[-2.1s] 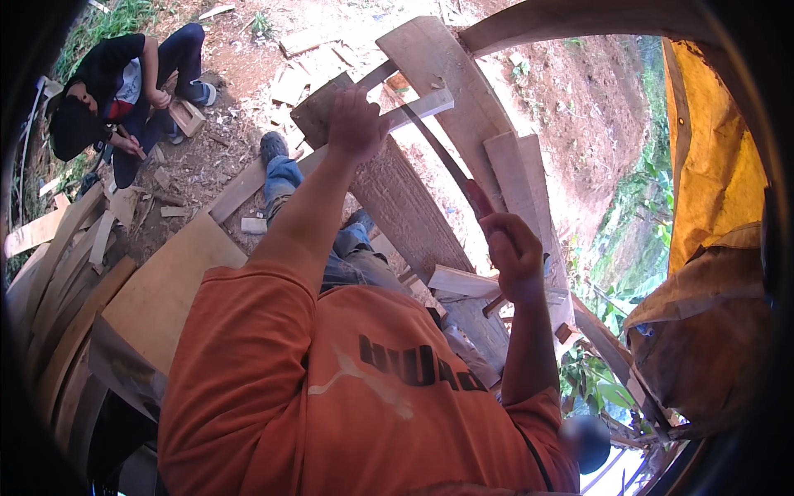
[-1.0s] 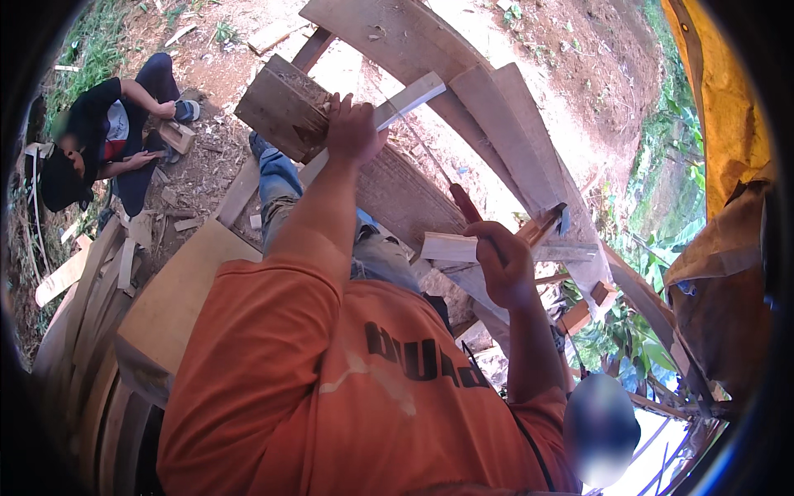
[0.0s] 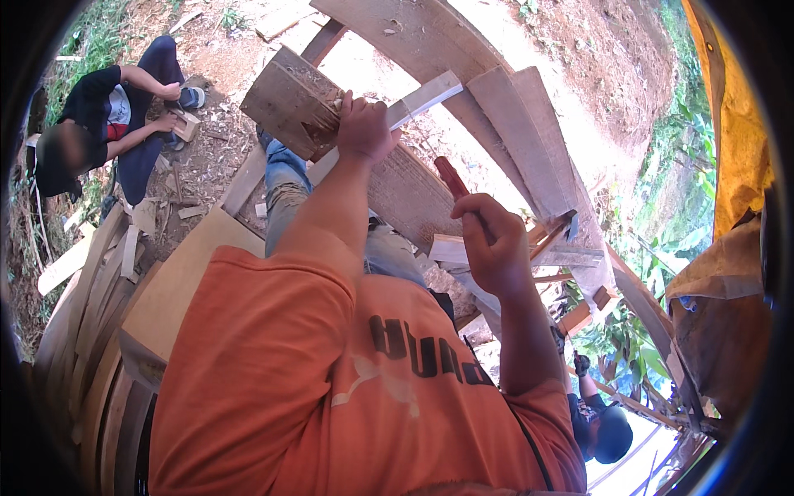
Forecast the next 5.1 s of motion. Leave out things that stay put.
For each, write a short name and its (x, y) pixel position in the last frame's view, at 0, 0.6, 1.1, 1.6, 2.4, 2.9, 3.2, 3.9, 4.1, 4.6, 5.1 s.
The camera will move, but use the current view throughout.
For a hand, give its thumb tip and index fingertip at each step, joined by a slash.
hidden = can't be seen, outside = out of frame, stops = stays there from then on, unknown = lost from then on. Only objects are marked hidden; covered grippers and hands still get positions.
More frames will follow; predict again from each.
hand saw with red handle: (432, 151) (442, 147) (443, 142) (446, 132) (443, 162) (462, 180) (471, 175) (417, 102) (447, 147) (466, 160) (450, 140)
right hand: (467, 217)/(456, 215) (470, 212)/(460, 208) (484, 211)/(472, 208) (504, 184)/(489, 183) (494, 238)/(483, 234) (493, 255)/(482, 246) (512, 245)/(502, 241) (440, 146)/(429, 145) (483, 211)/(471, 210) (504, 235)/(499, 227) (488, 200)/(476, 199)

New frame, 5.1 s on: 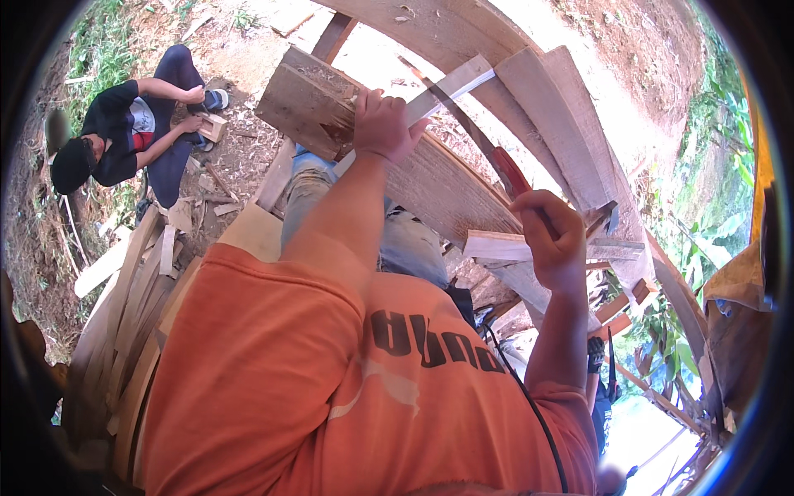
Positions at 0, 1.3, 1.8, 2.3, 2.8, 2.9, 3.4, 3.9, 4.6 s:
hand saw with red handle: (479, 136) (469, 137) (479, 158) (472, 158) (471, 141) (452, 119) (435, 102) (458, 122) (458, 136)
left hand: (424, 119)/(398, 105) (425, 123)/(399, 109) (425, 124)/(398, 111) (418, 122)/(393, 110) (417, 122)/(392, 109) (416, 124)/(393, 110) (412, 124)/(390, 108) (421, 136)/(404, 120) (424, 139)/(403, 121)
right hand: (521, 203)/(507, 202) (502, 203)/(491, 199) (512, 237)/(503, 234) (500, 234)/(492, 230) (493, 226)/(485, 225) (472, 183)/(465, 178) (451, 158)/(445, 152) (476, 185)/(469, 181) (471, 202)/(464, 199)

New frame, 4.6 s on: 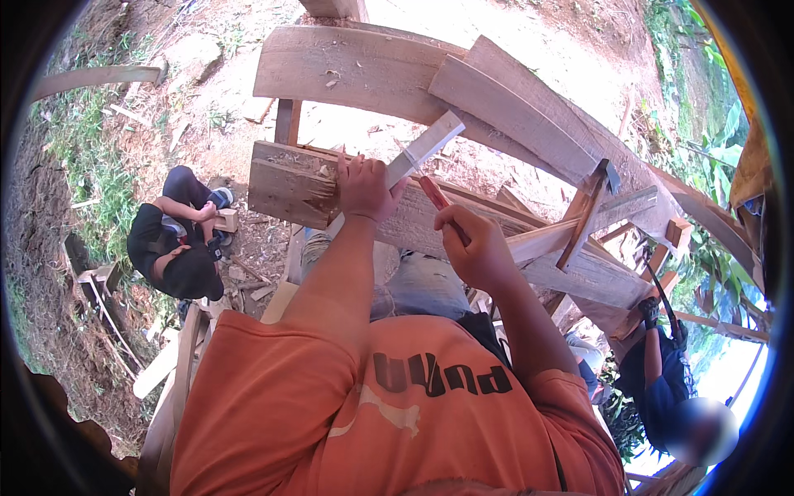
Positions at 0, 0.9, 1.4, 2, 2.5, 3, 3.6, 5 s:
hand saw with red handle: (416, 171) (421, 178) (416, 167) (427, 182) (429, 175) (511, 238) (516, 240) (582, 200)
long pale wooden strip: (388, 176) (393, 175) (391, 176) (388, 173) (371, 195) (374, 194) (381, 207) (317, 205)
left hand: (402, 180)/(379, 171) (403, 179)/(383, 172) (403, 180)/(381, 173) (399, 178)/(377, 174) (401, 171)/(376, 167) (402, 176)/(377, 172) (405, 181)/(380, 166) (326, 180)/(307, 154)
right hand: (450, 226)/(443, 226) (444, 236)/(437, 234) (446, 223)/(440, 221) (458, 244)/(451, 244) (447, 211)/(441, 210) (539, 300)/(532, 298) (537, 289)/(534, 270) (556, 267)/(555, 256)

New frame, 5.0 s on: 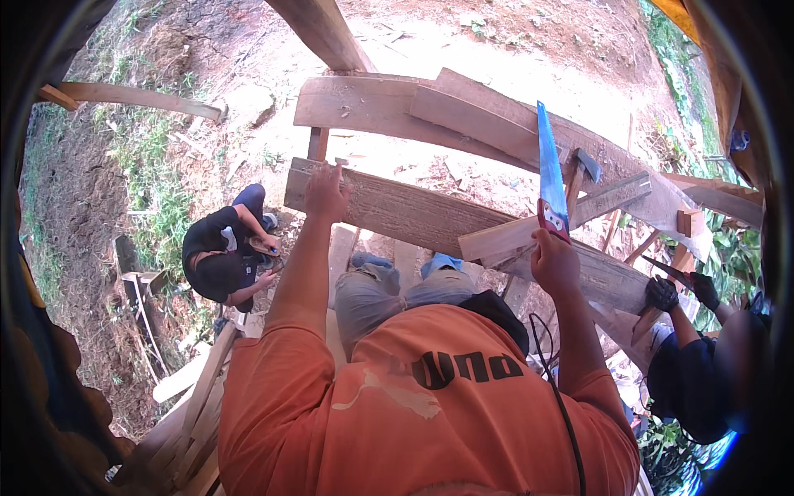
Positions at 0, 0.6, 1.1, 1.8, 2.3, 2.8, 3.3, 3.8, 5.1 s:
hand saw with red handle: (550, 180) (448, 195) (459, 182) (457, 177) (463, 173) (445, 161) (451, 149) (456, 138) (426, 176)
long pale wooden strip: (330, 186) (314, 362) (316, 438) stops
small wooden block: hidden hidden hidden hidden hidden hidden (392, 217) (392, 217) (373, 306)
left hand: (346, 187)/(333, 168) (337, 310)/(323, 300) (352, 354)/(345, 356) (380, 393)/(378, 394) (374, 383)/(376, 386) (383, 372)/(385, 376) (403, 305)/(400, 307) (407, 229)/(409, 228) (376, 312)/(372, 307)
right hand: (538, 247)/(535, 236) (512, 266)/(498, 255) (478, 193)/(475, 183) (475, 172)/(475, 168) (478, 168)/(479, 163) (469, 164)/(470, 155) (456, 166)/(460, 160) (470, 163)/(480, 142) (447, 189)/(447, 182)

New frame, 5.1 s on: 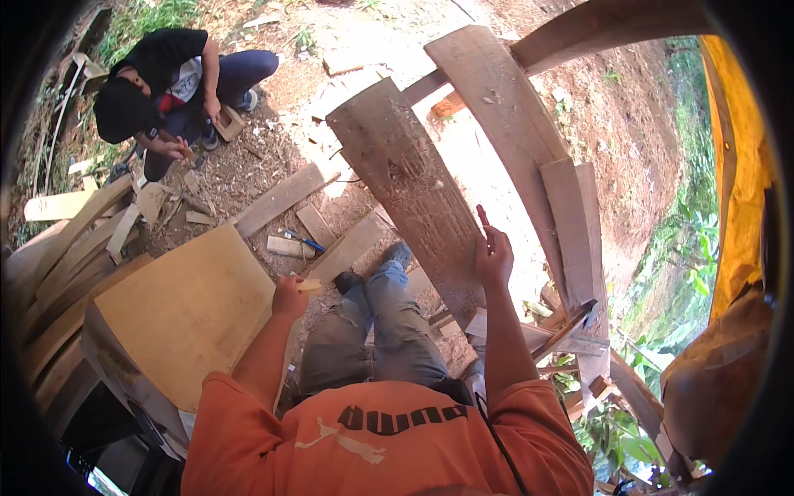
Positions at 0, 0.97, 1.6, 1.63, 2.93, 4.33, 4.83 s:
hand saw with red handle: (480, 213) (612, 331) (594, 339) stops
small wooden block: (306, 285) (249, 200) (332, 153) (341, 156) (485, 230) (478, 232) (475, 232)
hatchet with wooden handle: (564, 331) (564, 331) (562, 332) (565, 329) (518, 289) (503, 282) (498, 283)
left hand: (304, 291)/(301, 281) (244, 195)/(242, 192) (316, 139)/(312, 126) (326, 144)/(323, 129) (479, 230)/(473, 225) (477, 230)/(469, 227) (470, 231)/(466, 225)
right hand: (481, 238)/(485, 230) (500, 333)/(506, 326) (513, 326)/(524, 324) (517, 327)/(531, 326) (502, 313)/(509, 312) (486, 305)/(494, 309) (480, 308)/(489, 311)

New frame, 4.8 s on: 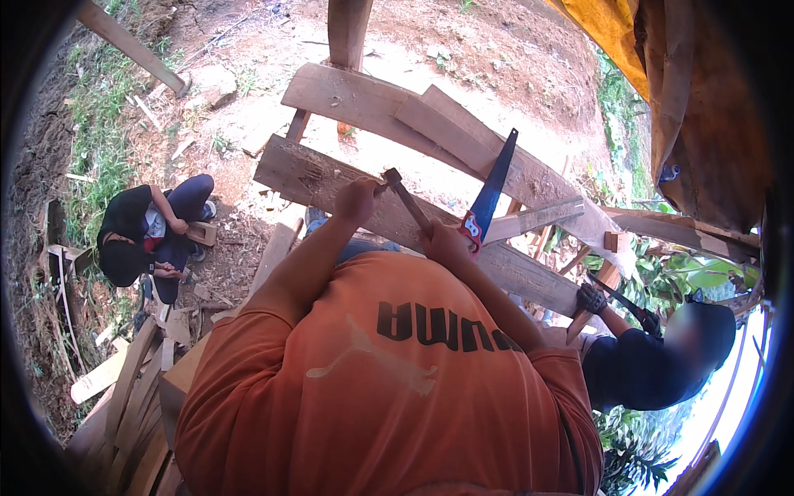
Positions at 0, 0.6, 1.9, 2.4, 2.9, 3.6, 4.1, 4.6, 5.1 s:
long pale wooden strip: hidden hidden (286, 465) (280, 466) (268, 462) stops
small wooden block: (380, 188) (329, 168) (260, 394) (294, 413) (284, 414) (276, 411) (295, 446) (294, 469) (295, 468)
hatchet with wooden handle: (412, 207) (400, 208) (392, 171) (347, 197) (363, 197) (311, 218) (270, 267) (253, 450) (280, 492)
left hand: (380, 191)/(377, 190) (326, 171)/(322, 168) (258, 393)/(258, 400) (297, 421)/(291, 428) (284, 425)/(277, 429) (282, 419)/(274, 422) (302, 454)/(301, 457) (298, 468)/(293, 473) (301, 467)/(297, 471)
right hand: (420, 233)/(432, 233) (407, 236)/(418, 234) (369, 157)/(375, 160) (349, 198)/(354, 195) (366, 199)/(371, 196) (313, 219)/(317, 213) (277, 264)/(279, 257) (260, 430)/(244, 422) (286, 476)/(270, 468)

